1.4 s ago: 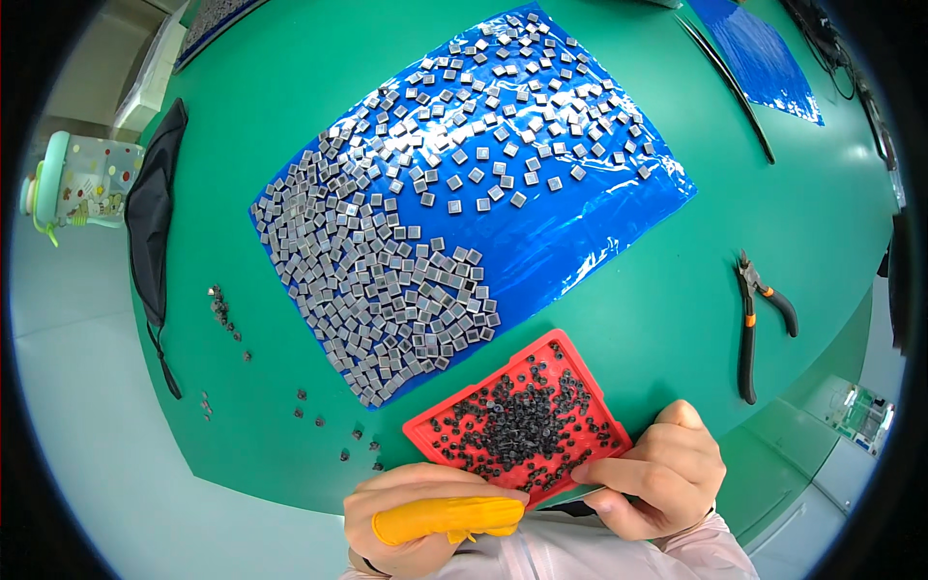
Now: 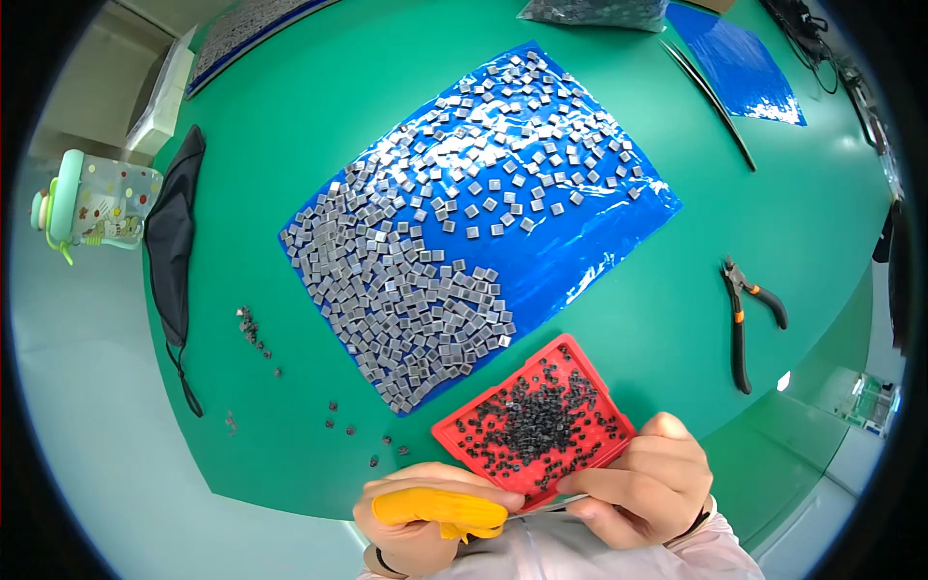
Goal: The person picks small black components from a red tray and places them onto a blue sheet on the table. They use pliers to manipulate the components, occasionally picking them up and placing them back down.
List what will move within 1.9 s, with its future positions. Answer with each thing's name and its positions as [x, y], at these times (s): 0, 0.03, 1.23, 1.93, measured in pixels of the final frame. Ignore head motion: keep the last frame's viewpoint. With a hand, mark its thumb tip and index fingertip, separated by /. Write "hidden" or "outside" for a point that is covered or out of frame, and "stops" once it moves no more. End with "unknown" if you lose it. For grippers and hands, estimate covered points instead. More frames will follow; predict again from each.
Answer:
left hand: [470, 497]/[478, 497] [468, 498]/[476, 498] [469, 532]/[488, 505] [488, 511]/[493, 505]
right hand: [562, 499]/[572, 478] [559, 499]/[570, 479] [563, 512]/[562, 505] [565, 508]/[566, 501]

